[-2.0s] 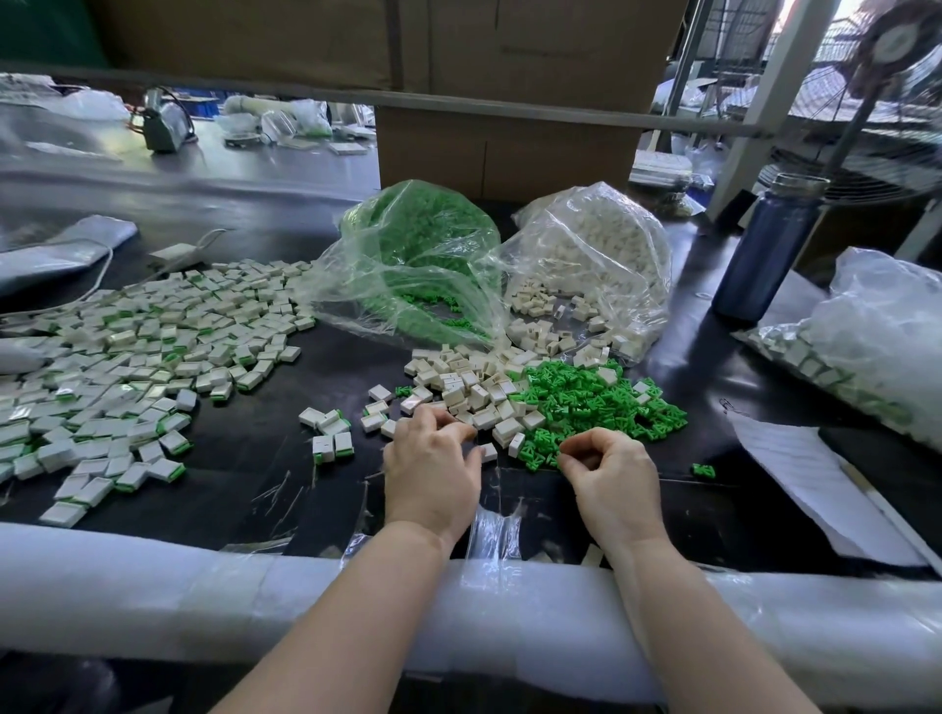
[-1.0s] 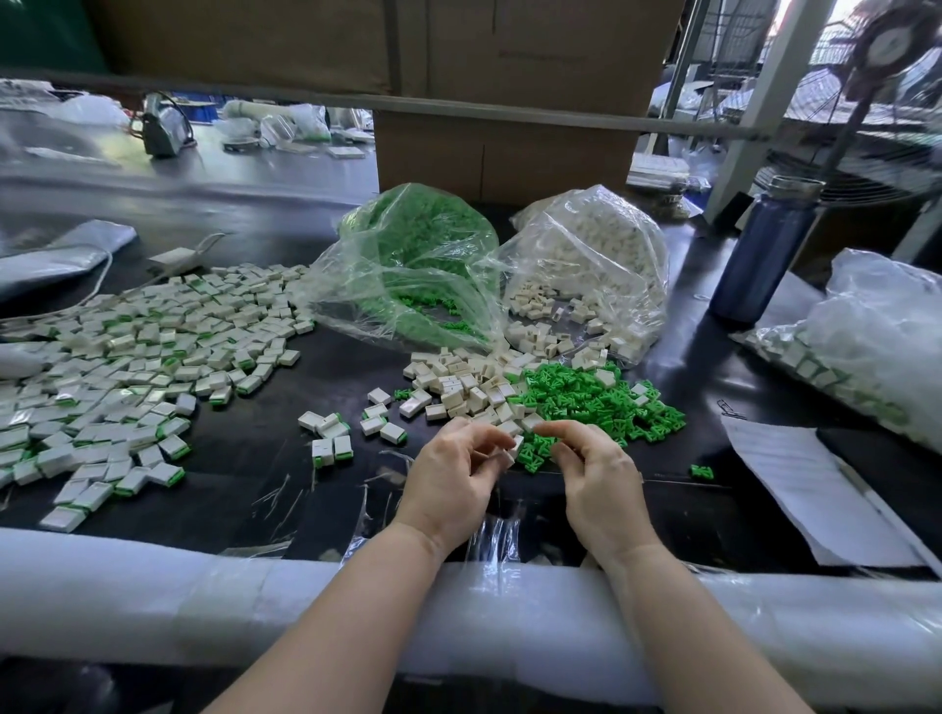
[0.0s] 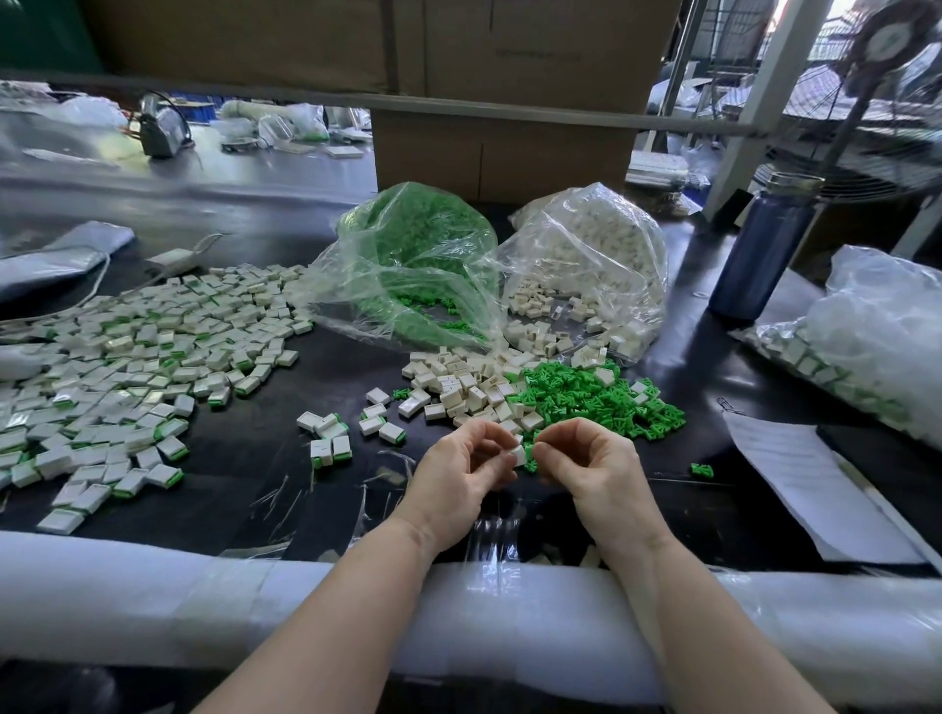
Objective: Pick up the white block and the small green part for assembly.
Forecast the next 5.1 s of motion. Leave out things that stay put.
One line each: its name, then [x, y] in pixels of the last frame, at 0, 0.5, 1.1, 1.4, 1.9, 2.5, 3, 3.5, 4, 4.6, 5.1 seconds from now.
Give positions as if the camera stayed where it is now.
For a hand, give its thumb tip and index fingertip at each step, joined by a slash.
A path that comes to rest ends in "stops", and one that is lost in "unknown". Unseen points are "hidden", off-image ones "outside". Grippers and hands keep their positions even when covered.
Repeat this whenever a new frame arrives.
small white block: [515, 456] [515, 460] [518, 484] [516, 462] [517, 460] [518, 476] [517, 464] [516, 464] [517, 478] [516, 456] [516, 470]
small green plastic part: [533, 448] [525, 457] [529, 460] [531, 462] [527, 457] [529, 458] [530, 459] hidden hidden [526, 453] [522, 467]
left hand: [519, 453]/[521, 448] [516, 457]/[528, 449] [520, 474]/[534, 474] [530, 468]/[534, 447] [518, 453]/[528, 455] [518, 462]/[525, 462] [533, 474]/[528, 448] [518, 456]/[526, 457] [520, 467]/[523, 467] [521, 454]/[523, 448] [516, 460]/[518, 453]
right hand: [525, 447]/[530, 446] [523, 458]/[524, 452] [520, 484]/[529, 472] [525, 461]/[531, 457] [527, 448]/[527, 460] [521, 461]/[526, 475] [528, 453]/[530, 452] [520, 450]/[521, 466] [520, 464]/[525, 480] [529, 450]/[529, 450] [520, 459]/[525, 475]

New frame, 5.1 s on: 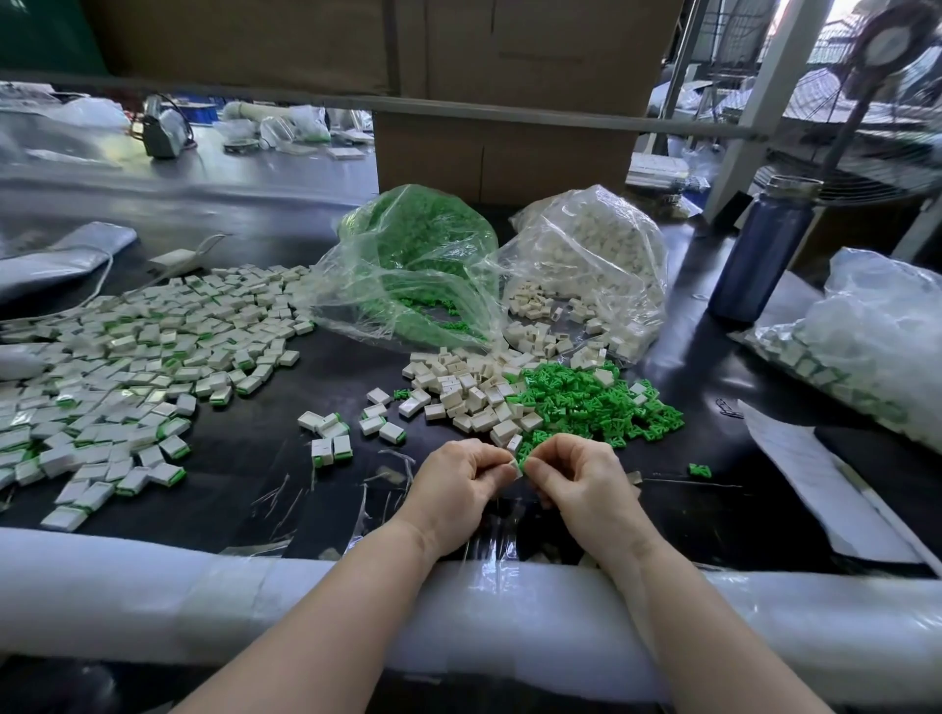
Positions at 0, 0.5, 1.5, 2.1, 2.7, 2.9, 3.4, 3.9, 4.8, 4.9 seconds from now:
small white block: [515, 470] [515, 475] [518, 468] [512, 457] [516, 466] [515, 467] [516, 470] [515, 469] [515, 458] [513, 447]
left hand: [516, 460]/[518, 452] [517, 463]/[521, 462] [521, 457]/[524, 454] [521, 456]/[527, 452] [529, 473]/[539, 462] [524, 478]/[539, 467] [526, 482]/[543, 474] [524, 477]/[540, 471] [531, 459]/[533, 456] [526, 455]/[527, 451]
right hand: [520, 459]/[524, 474] [518, 466]/[525, 480] [518, 462]/[522, 473] [525, 441]/[524, 444] [511, 457]/[498, 464] [512, 462]/[501, 469] [515, 465]/[505, 474] [513, 459]/[504, 470] [520, 437]/[503, 452] [520, 446]/[515, 444]

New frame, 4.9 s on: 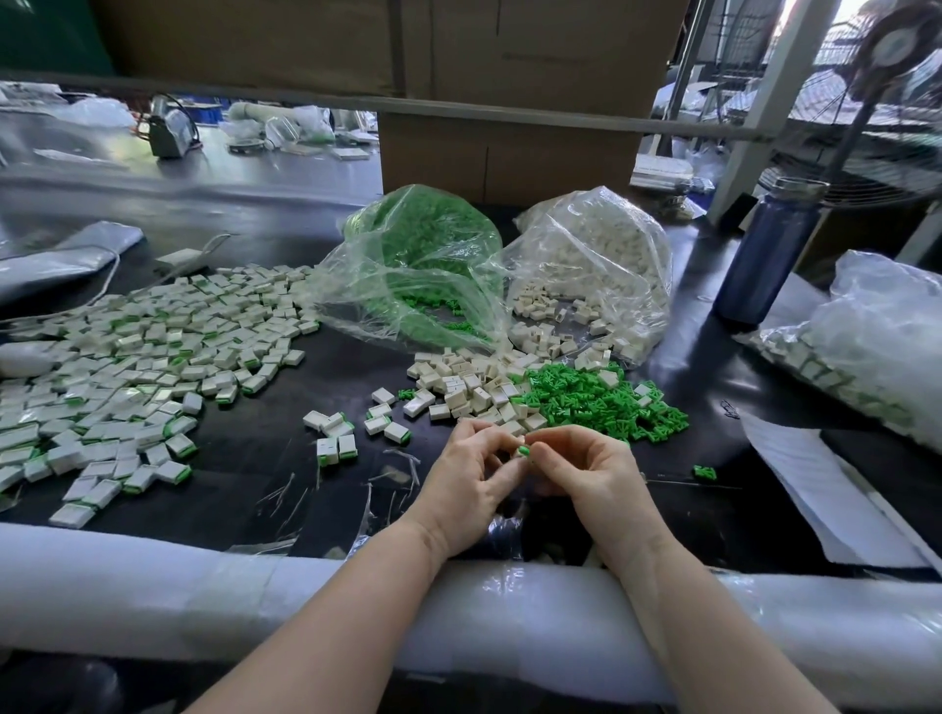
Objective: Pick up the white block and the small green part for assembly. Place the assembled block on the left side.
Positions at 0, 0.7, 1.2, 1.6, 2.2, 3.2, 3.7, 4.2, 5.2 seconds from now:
white block with green end: [396, 433] [396, 433] [371, 424] stops
small white block: [518, 448] [449, 424] [407, 424] stops
small green plastic part: [523, 450] [461, 426] [436, 430] [417, 434] stops
small white block: hidden [519, 446] [519, 446] [519, 446] [504, 465] [511, 458] [511, 459] stops
small green plastic part: hidden hidden hidden [549, 451] [536, 467] [549, 445] [545, 445] [540, 445] [530, 459]
left hand: [531, 456]/[532, 451] [458, 425]/[468, 401] [445, 434]/[423, 420] [485, 444]/[494, 420] [519, 467]/[517, 449] [517, 461]/[521, 446] [519, 462]/[521, 452] stops
right hand: [525, 447]/[520, 444] [552, 437]/[554, 447] [559, 439]/[561, 448] [542, 457]/[530, 428] [523, 474]/[524, 456] [543, 444]/[542, 438] [535, 451]/[534, 434] [540, 447]/[539, 436] [527, 459]/[533, 460]

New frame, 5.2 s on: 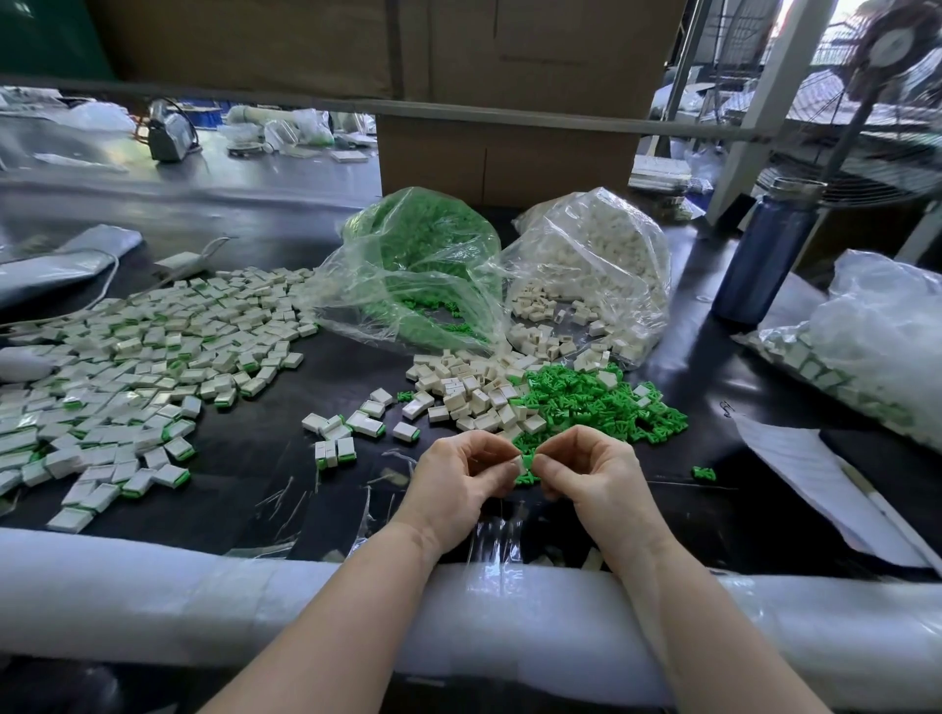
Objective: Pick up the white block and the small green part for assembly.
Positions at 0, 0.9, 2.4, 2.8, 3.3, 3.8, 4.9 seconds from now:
small white block: [517, 464] [520, 484] [515, 464] [518, 472] [523, 473] [513, 465] [516, 469]
small green plastic part: [528, 461] hidden [532, 463] hidden hidden hidden [517, 477]
left hand: [523, 466]/[525, 455] [523, 478]/[536, 476] [528, 466]/[525, 455] [520, 459]/[526, 463] [521, 459]/[531, 460] [526, 471]/[536, 468] [532, 483]/[548, 473]
right hand: [525, 461]/[532, 462] [521, 481]/[530, 472] [530, 457]/[528, 455] [526, 456]/[527, 470] [522, 457]/[524, 468] [513, 463]/[518, 470] [516, 472]/[505, 475]

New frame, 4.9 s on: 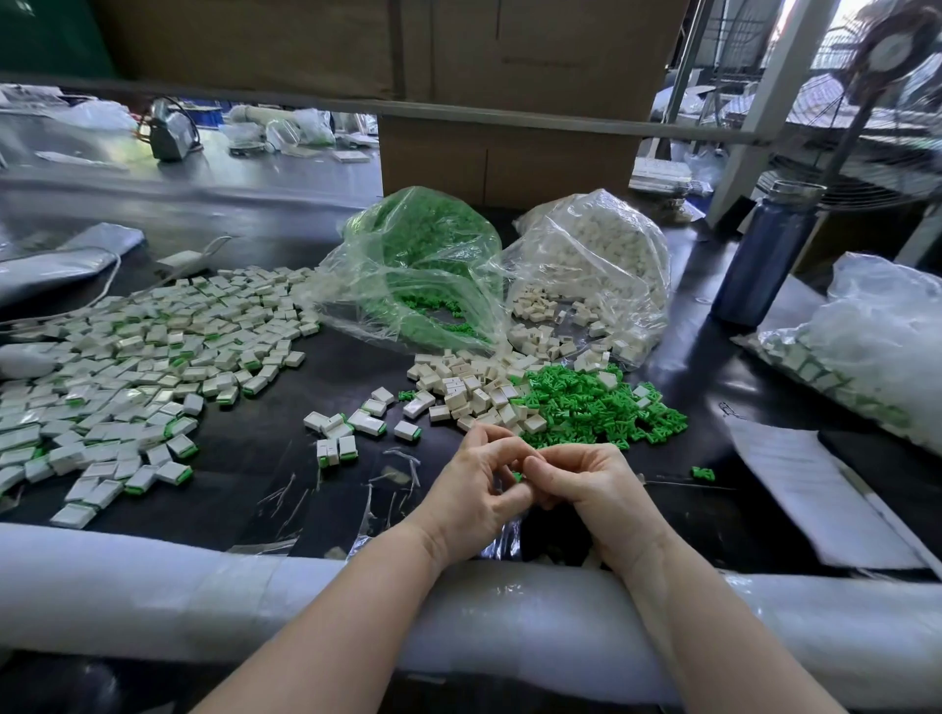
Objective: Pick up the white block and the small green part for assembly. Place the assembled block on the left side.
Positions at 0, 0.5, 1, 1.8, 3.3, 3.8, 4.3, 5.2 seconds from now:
small white block: [517, 468] [518, 469] [519, 459] [500, 445] [403, 439] stops
small green plastic part: [518, 476] [519, 477] [524, 457] [510, 443] [413, 434] stops
small green plastic part: hidden hidden hidden hidden [522, 479] [537, 464] [533, 456] [527, 456]
left hand: [532, 482]/[548, 472] [530, 484]/[549, 475] [532, 462]/[529, 453] [507, 451]/[513, 426] [501, 453]/[497, 435] [507, 459]/[516, 439] [518, 467]/[521, 453] [510, 448]/[510, 441]
right hand: [516, 471]/[506, 474] [517, 463]/[510, 473] [524, 457]/[527, 457] [537, 441]/[543, 454] [516, 474]/[512, 469] [532, 460]/[534, 458] [529, 457]/[530, 451] [524, 456]/[525, 453]

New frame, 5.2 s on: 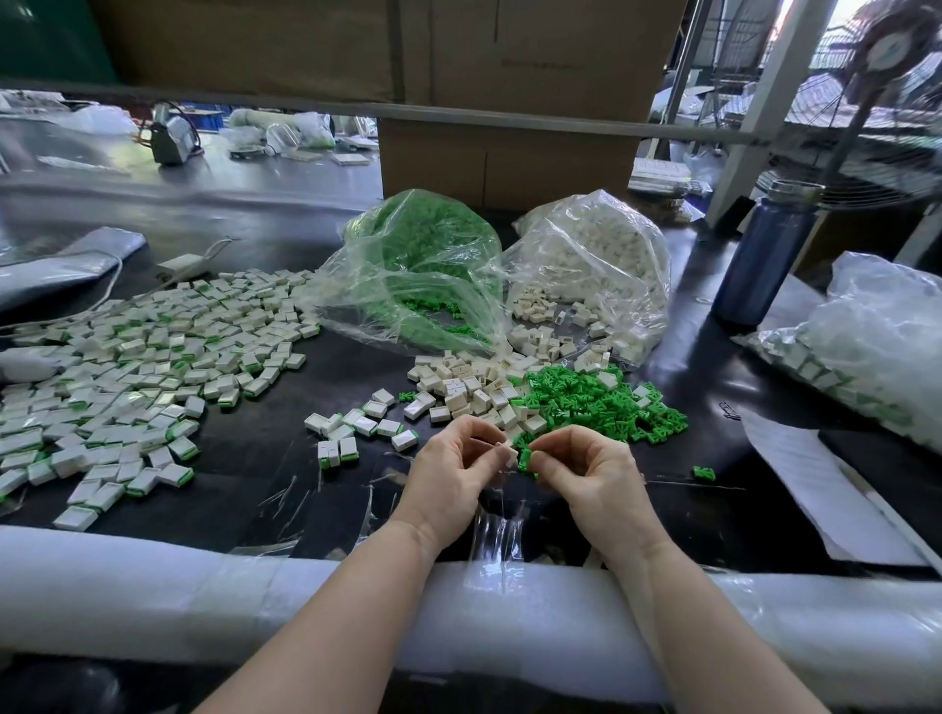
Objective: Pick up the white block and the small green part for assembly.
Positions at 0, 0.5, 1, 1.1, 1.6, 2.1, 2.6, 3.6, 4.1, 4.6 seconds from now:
small white block: [509, 456] [516, 459] [520, 472] [520, 474] [519, 465] [518, 459] [519, 477] [520, 467] [523, 464] [511, 459]
left hand: [510, 448]/[510, 442] [511, 451]/[512, 450] [518, 461]/[532, 467] [519, 464]/[533, 468] [518, 454]/[534, 459] [522, 457]/[529, 451] [520, 469]/[523, 466] [520, 461]/[526, 458] [526, 464]/[533, 459] [517, 460]/[530, 455]
right hand: [524, 457]/[525, 454] [520, 461]/[525, 462] [524, 474]/[531, 465] [522, 478]/[531, 468] [521, 464]/[528, 458] [527, 451]/[528, 456] [522, 463]/[525, 477] [522, 455]/[524, 465] [518, 459]/[526, 467] [523, 449]/[522, 446]

